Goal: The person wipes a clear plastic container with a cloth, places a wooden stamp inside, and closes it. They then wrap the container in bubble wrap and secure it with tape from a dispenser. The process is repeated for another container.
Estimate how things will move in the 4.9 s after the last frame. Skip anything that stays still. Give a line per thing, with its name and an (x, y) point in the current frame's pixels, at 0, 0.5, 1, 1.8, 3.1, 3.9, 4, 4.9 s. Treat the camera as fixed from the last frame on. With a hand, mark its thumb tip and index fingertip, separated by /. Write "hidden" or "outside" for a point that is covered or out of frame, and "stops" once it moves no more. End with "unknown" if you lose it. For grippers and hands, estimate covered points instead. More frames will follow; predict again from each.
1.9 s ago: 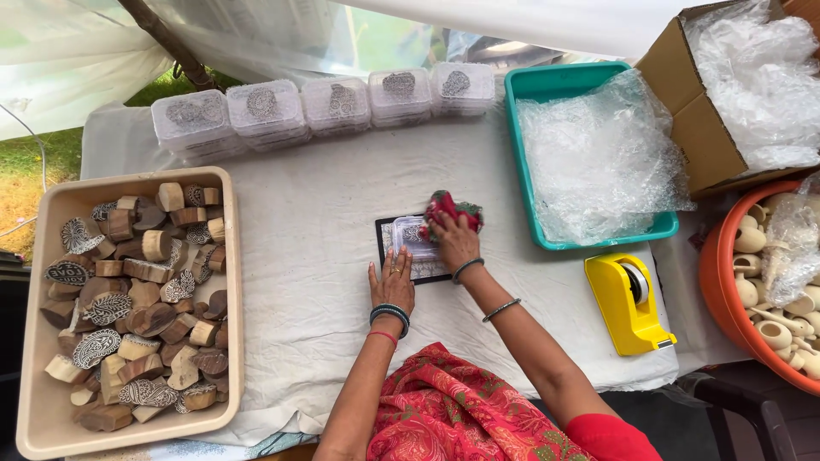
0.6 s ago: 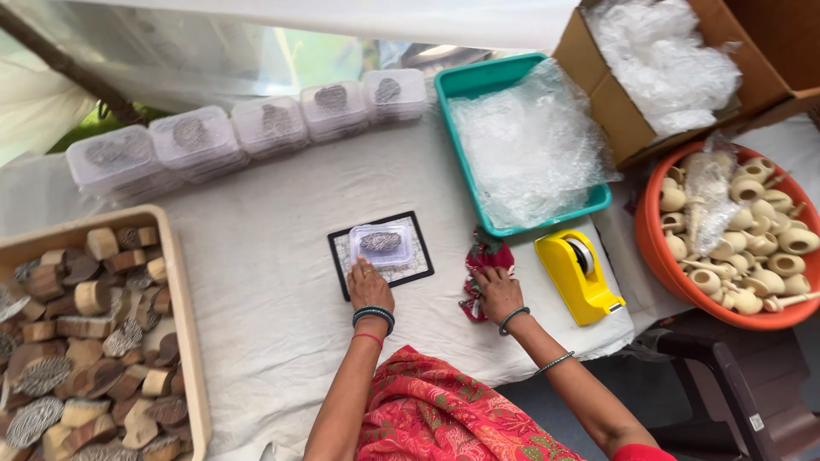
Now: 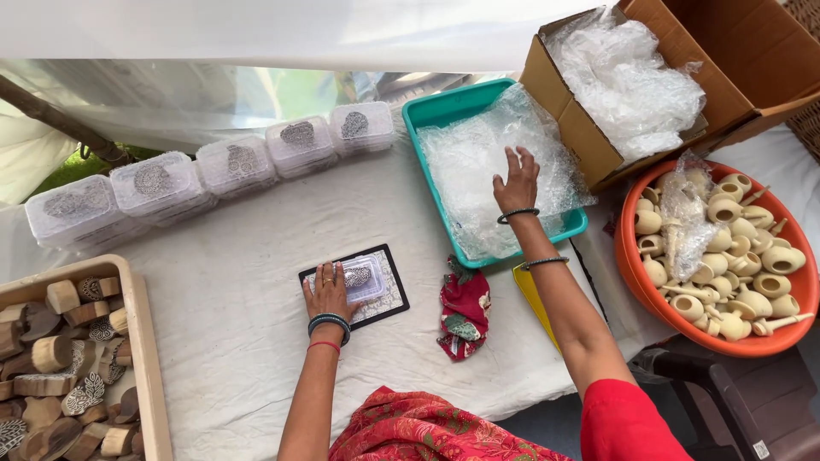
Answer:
bubble wrap sheet: hidden (546, 142) (530, 160) (519, 144) (669, 165) (434, 231) (406, 241) (364, 301)
left hand: (361, 306)/(339, 263) (366, 313)/(338, 268) (453, 241)/(433, 182) (486, 194)/(468, 149) (477, 214)/(459, 186) (420, 304)/(407, 283) (397, 311)/(388, 278) (320, 350)/(304, 328)
right hand: (495, 177)/(507, 148) (511, 148)/(514, 148) (504, 180)/(509, 180) (517, 170)/(526, 121) (760, 169)/(763, 158) (472, 197)/(458, 188) (452, 203)/(445, 196) (437, 329)/(453, 303)

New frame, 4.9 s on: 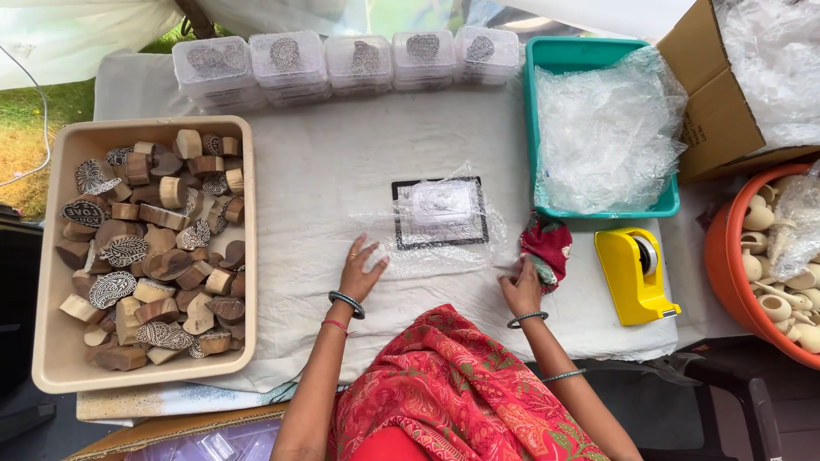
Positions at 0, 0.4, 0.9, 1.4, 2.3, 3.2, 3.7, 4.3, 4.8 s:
bubble wrap sheet: (438, 230) (424, 233) (423, 235) (427, 234) (425, 210) stops
left hand: (389, 265)/(378, 242) (366, 219)/(345, 218) (359, 230)/(357, 222) (378, 210)/(360, 203) (355, 198)/(357, 178) (409, 207)/(412, 177) (432, 242)/(423, 193) (423, 246)/(411, 204) (426, 239)/(412, 200)
right hand: (501, 275)/(523, 255) (446, 193)/(445, 166) (457, 199)/(456, 193) (450, 215)/(452, 209) (440, 192)/(444, 164) (421, 253)/(441, 206) (428, 223)/(439, 192) (442, 224)/(446, 198) (434, 217)/(433, 190)

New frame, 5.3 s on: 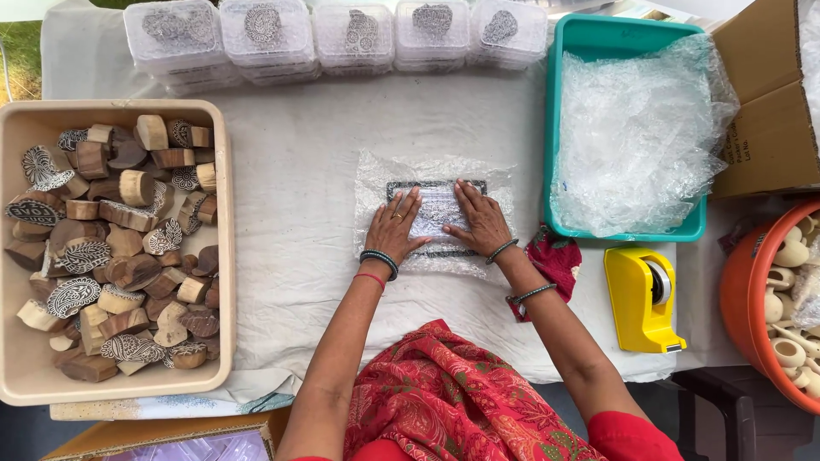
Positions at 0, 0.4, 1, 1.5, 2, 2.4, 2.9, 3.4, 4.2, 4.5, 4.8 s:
bubble wrap sheet: (434, 209) (438, 207) (435, 205) (440, 209) (440, 212) (438, 215) (436, 232) (426, 219) (430, 219) stops
left hand: (431, 241)/(420, 195) (423, 244)/(419, 195) (416, 243)/(416, 194) (425, 244)/(421, 194) (416, 248)/(420, 192) (412, 243)/(411, 181) (407, 211)/(403, 218) (392, 188)/(367, 159) (413, 202)/(417, 206) (398, 229)/(406, 226) (405, 238)/(426, 215)
right hand: (443, 228)/(455, 183) (431, 233)/(429, 201) (434, 241)/(435, 216) (427, 240)/(435, 209) (449, 243)/(464, 179) (453, 250)/(468, 182) (475, 197)/(478, 216) (496, 182)/(516, 159) (474, 220)/(472, 194) (486, 238)/(477, 228) (500, 251)/(493, 229)

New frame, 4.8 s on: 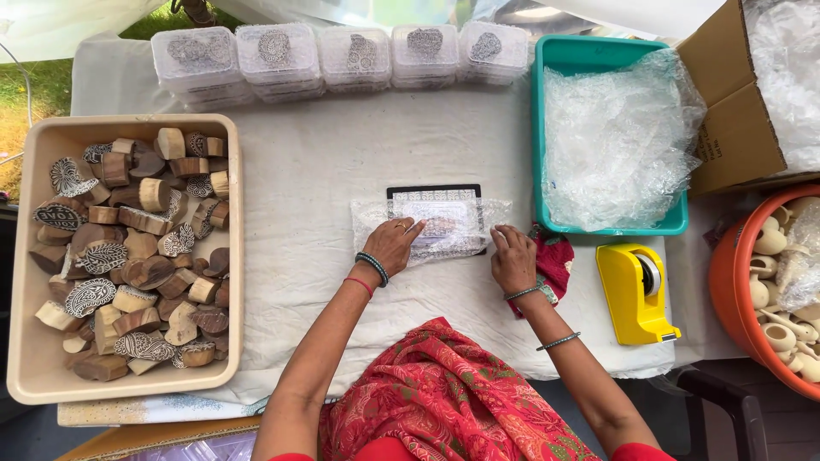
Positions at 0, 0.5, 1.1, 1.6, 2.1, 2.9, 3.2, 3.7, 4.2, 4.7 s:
left hand: (405, 244)/(425, 221) (429, 237)/(418, 229) (416, 230)/(417, 225) (413, 224)/(402, 226) (388, 212)/(379, 199) (438, 253)/(429, 216) (432, 248)/(428, 216) (422, 242)/(427, 225) (420, 228)/(424, 212) (418, 226)/(426, 216)
right hand: (498, 255)/(490, 234) (440, 265)/(442, 259) (445, 224)/(449, 217) (439, 219)/(450, 195) (436, 217)/(445, 200) (445, 246)/(444, 221) (440, 240)/(440, 216) (447, 252)/(449, 211) (455, 224)/(453, 214) (466, 222)/(464, 206)

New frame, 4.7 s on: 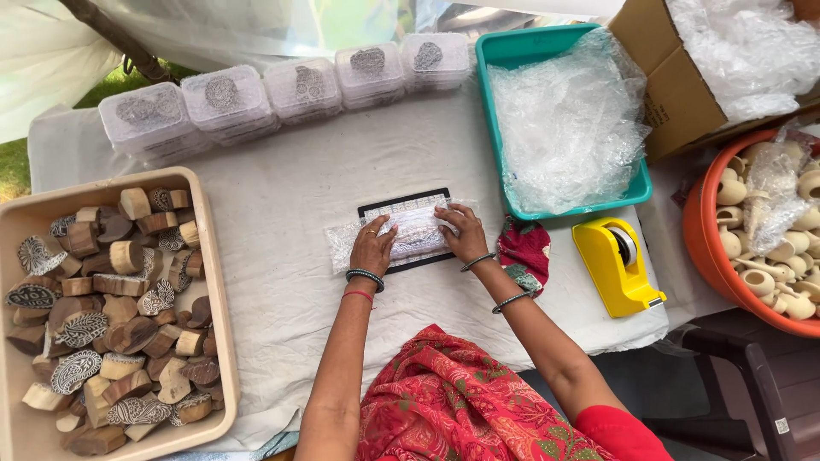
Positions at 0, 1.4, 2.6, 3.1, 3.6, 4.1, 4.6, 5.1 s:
piece of clear tape: hidden (646, 291) (650, 306) (517, 272) (402, 232) hidden hidden hidden
right hand: (439, 228)/(435, 212) (648, 280)/(649, 279) (641, 314)/(639, 316) (523, 271)/(521, 270) (400, 227)/(408, 230) (402, 233)/(409, 235) (404, 241)/(419, 237) (432, 239)/(451, 242)

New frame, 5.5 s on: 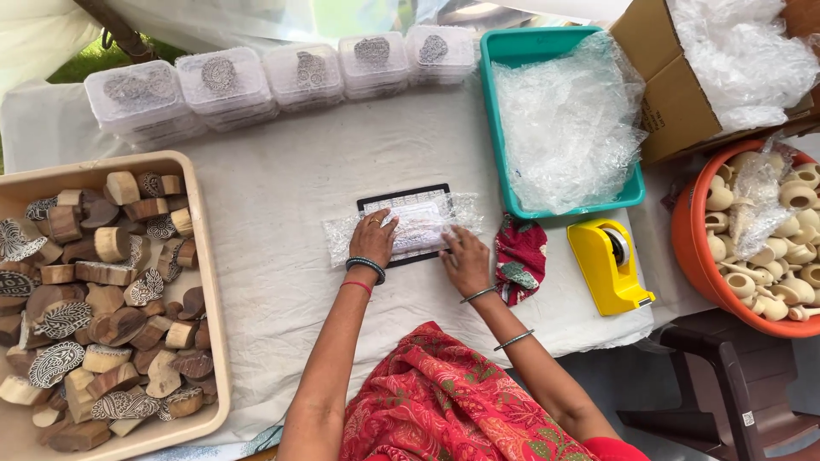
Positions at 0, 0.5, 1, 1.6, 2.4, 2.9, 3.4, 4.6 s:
left hand: (395, 235)/(397, 220) (442, 232)/(437, 199) (432, 232)/(441, 205) (446, 238)/(443, 207) (448, 249)/(445, 209) (449, 250)/(447, 212) (449, 249)/(449, 217) (445, 232)/(441, 202)
right hand: (440, 255)/(443, 230) (447, 209)/(437, 182) (465, 237)/(466, 222) (452, 226)/(459, 217) (452, 230)/(472, 211) (458, 223)/(464, 213) (482, 220)/(470, 217) (458, 222)/(453, 212)

